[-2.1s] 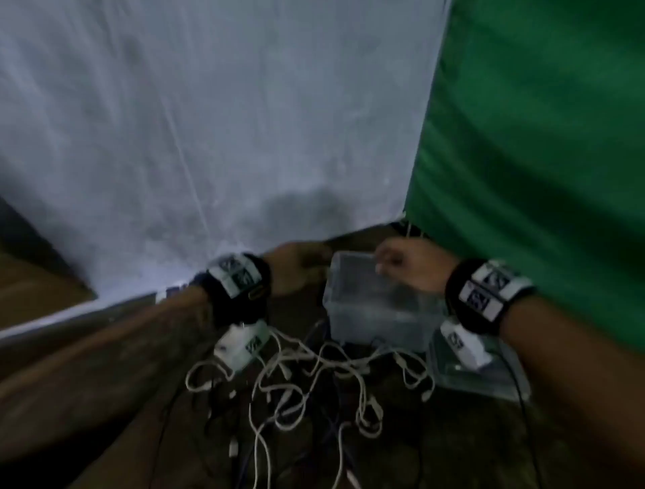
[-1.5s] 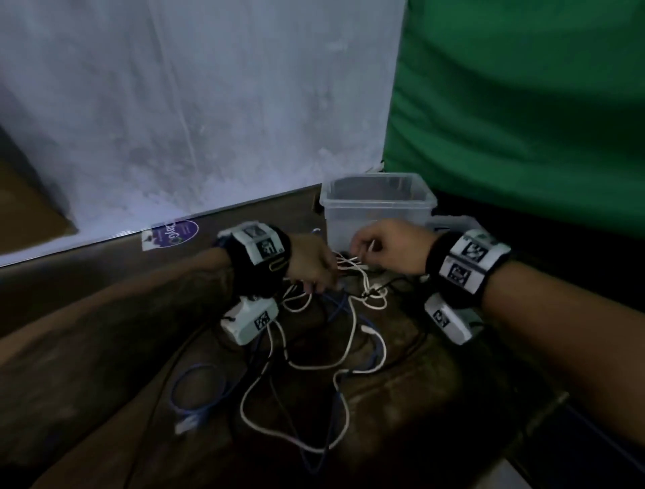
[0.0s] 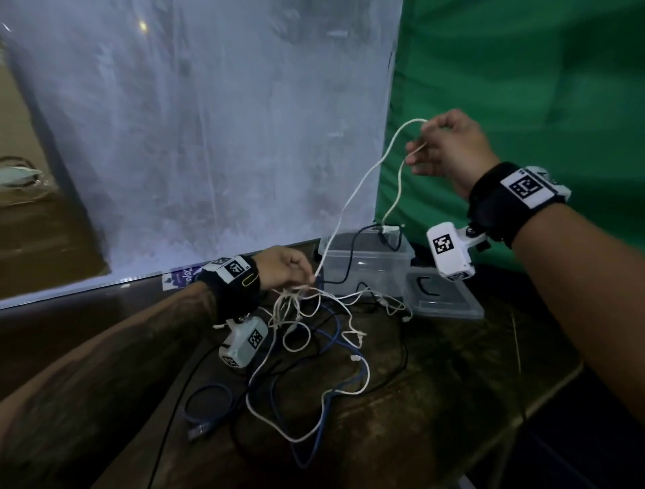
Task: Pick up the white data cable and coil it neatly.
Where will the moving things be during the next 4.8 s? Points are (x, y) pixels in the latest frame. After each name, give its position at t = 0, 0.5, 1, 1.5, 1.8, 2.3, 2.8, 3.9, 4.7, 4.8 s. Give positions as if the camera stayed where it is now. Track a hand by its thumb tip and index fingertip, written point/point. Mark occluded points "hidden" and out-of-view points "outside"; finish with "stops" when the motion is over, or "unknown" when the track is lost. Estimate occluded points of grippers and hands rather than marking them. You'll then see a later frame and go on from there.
white data cable: (375, 167) (317, 195) (305, 238) (314, 205) (342, 219) (297, 260) (299, 266) (294, 297) (281, 296) (280, 294)
left hand: (309, 281)/(310, 281) (233, 164)/(234, 161) (230, 176)/(233, 173) (308, 218)/(315, 218) (278, 267)/(285, 280) (291, 263)/(297, 281) (292, 277)/(293, 292) (297, 290)/(310, 296) (277, 279)/(284, 277) (279, 281)/(288, 281)
right hand: (425, 129)/(429, 129) (408, 250)/(414, 257) (401, 284)/(408, 292) (326, 197)/(330, 213) (387, 176)/(379, 186) (301, 248)/(310, 263) (315, 254)/(311, 268) (299, 283)/(303, 290) (290, 317)/(292, 327) (288, 309)/(291, 319)

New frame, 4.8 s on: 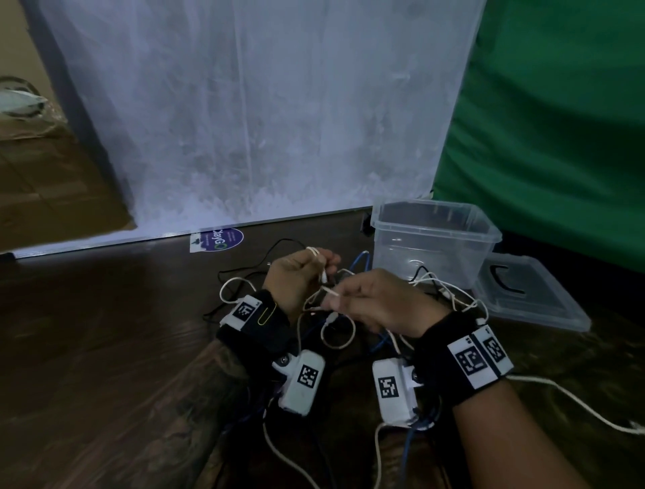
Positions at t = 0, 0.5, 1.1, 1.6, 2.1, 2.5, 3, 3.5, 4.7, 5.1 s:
white data cable: (324, 276) (349, 284) (330, 275) (346, 292) (327, 276) (347, 281) (328, 250) (311, 259) (317, 255) (338, 256)
left hand: (322, 257)/(333, 258) (352, 269)/(366, 277) (332, 261)/(344, 266) (351, 277)/(365, 283) (317, 250)/(329, 247) (350, 273)/(359, 282) (317, 228)/(332, 223) (297, 233)/(312, 235) (297, 226)/(288, 245) (324, 231)/(319, 255)
right hand: (333, 297)/(335, 309) (364, 259)/(358, 274) (340, 288)/(342, 295) (367, 267)/(358, 268) (340, 308)/(331, 315) (356, 265)/(355, 281) (354, 270)/(342, 279) (332, 297)/(348, 316) (354, 292)/(345, 293) (342, 272)/(325, 258)

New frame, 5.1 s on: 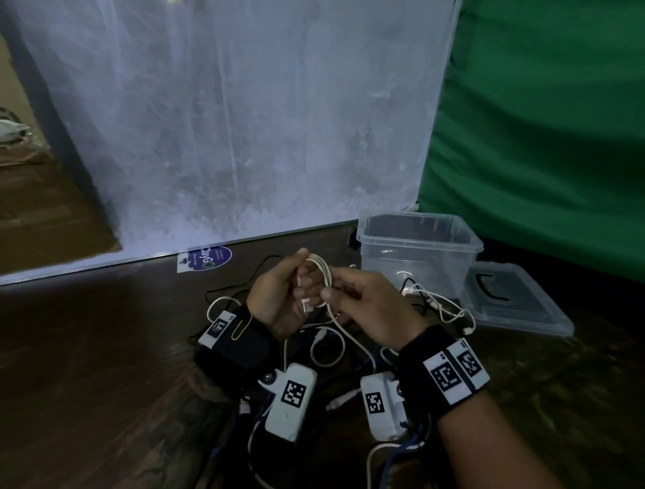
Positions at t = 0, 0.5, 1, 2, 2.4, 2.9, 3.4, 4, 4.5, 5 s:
white data cable: (324, 272) (328, 272) (283, 257) (345, 284) (348, 281) (346, 289) (342, 302) (364, 321) (360, 327) (341, 296)
left hand: (309, 248)/(304, 272) (316, 252)/(307, 275) (259, 237)/(249, 257) (332, 268)/(351, 279) (336, 264)/(350, 283) (332, 268)/(328, 291) (358, 293)/(331, 311) (359, 295)/(347, 312) (362, 311)/(370, 322) (327, 277)/(340, 279)
right hand: (327, 288)/(310, 275) (335, 278)/(315, 272) (344, 300)/(345, 305) (337, 263)/(350, 265) (331, 273)/(349, 279) (352, 259)/(349, 279) (354, 250)/(353, 267) (404, 232)/(404, 235) (466, 212)/(468, 217) (357, 276)/(351, 273)

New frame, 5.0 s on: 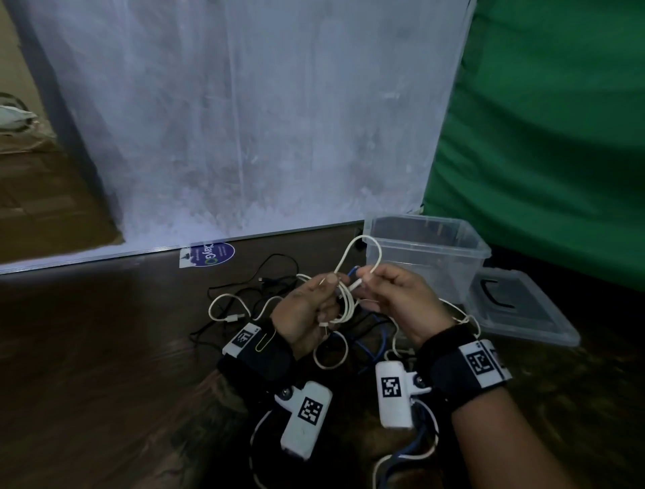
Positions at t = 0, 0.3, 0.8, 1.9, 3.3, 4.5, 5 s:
white data cable: (347, 297) (347, 298) (345, 289) (343, 311) (341, 292) (340, 290) (326, 292)
left hand: (334, 278)/(346, 281) (334, 278)/(348, 281) (336, 281)/(351, 281) (351, 292)/(359, 301) (328, 276)/(344, 288) (332, 279)/(339, 278) (311, 268)/(316, 273)
right hand: (363, 278)/(357, 275) (358, 285)/(356, 270) (323, 317)/(337, 260) (354, 275)/(342, 273) (341, 277)/(334, 292) (327, 298)/(328, 296) (345, 309)/(340, 282)

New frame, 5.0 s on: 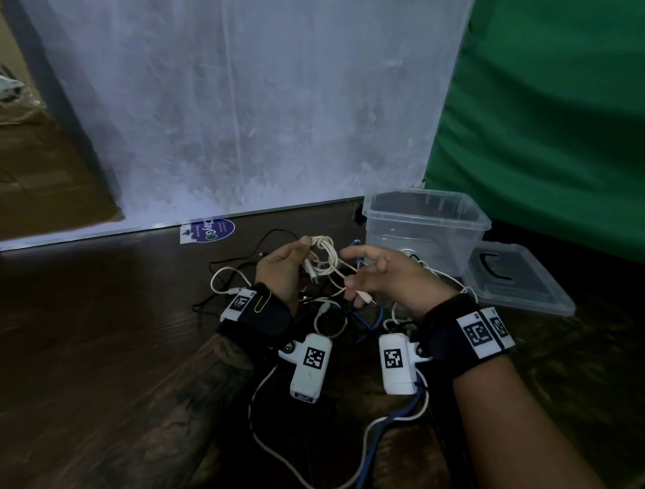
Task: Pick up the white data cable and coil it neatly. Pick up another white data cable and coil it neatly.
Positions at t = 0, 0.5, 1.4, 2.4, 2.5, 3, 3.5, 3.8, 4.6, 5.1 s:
white data cable: (324, 259) (346, 267) (532, 334) stops
white data cable: hidden hidden (403, 304) (372, 168) (383, 159) (445, 188) (407, 193) (425, 182) (359, 206) (320, 251)
left hand: (310, 240)/(316, 246) (332, 251)/(341, 253) (385, 292)/(404, 291) (342, 173)/(352, 167) (347, 199)/(355, 196) (339, 258)/(345, 263) (366, 198)/(363, 205) (309, 236)/(314, 248) (345, 216)/(340, 241) (304, 216)/(317, 215)
right hand: (344, 279)/(340, 254) (358, 261)/(353, 254) (558, 344)/(561, 342) (387, 170)/(395, 178) (400, 145)/(406, 154) (458, 91)/(461, 96) (398, 168)/(410, 176) (466, 146)/(472, 159) (369, 200)/(370, 210) (326, 260)/(317, 265)

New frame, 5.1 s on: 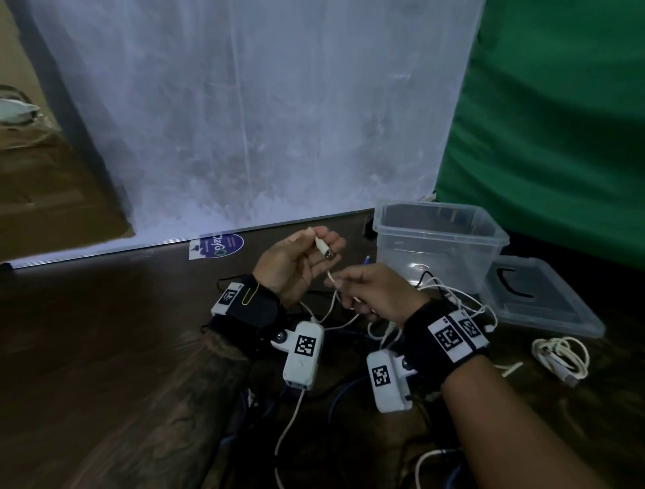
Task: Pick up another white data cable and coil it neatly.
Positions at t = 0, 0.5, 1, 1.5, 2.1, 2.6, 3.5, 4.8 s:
white data cable: (330, 270) (381, 256) (399, 265) (337, 277) (356, 250) (390, 316) (341, 267) (349, 272)
left hand: (313, 234)/(326, 233) (366, 291)/(370, 291) (386, 290)/(401, 304) (333, 239)/(349, 236) (349, 257)/(361, 263) (370, 284)/(381, 295) (336, 243)/(345, 236) (339, 250)/(353, 242)
right hand: (336, 279)/(327, 284) (404, 235)/(402, 245) (420, 231)/(419, 235) (343, 286)/(350, 304) (393, 265)/(387, 261) (367, 268)/(362, 271) (351, 289)/(338, 292) (357, 294)/(356, 308)

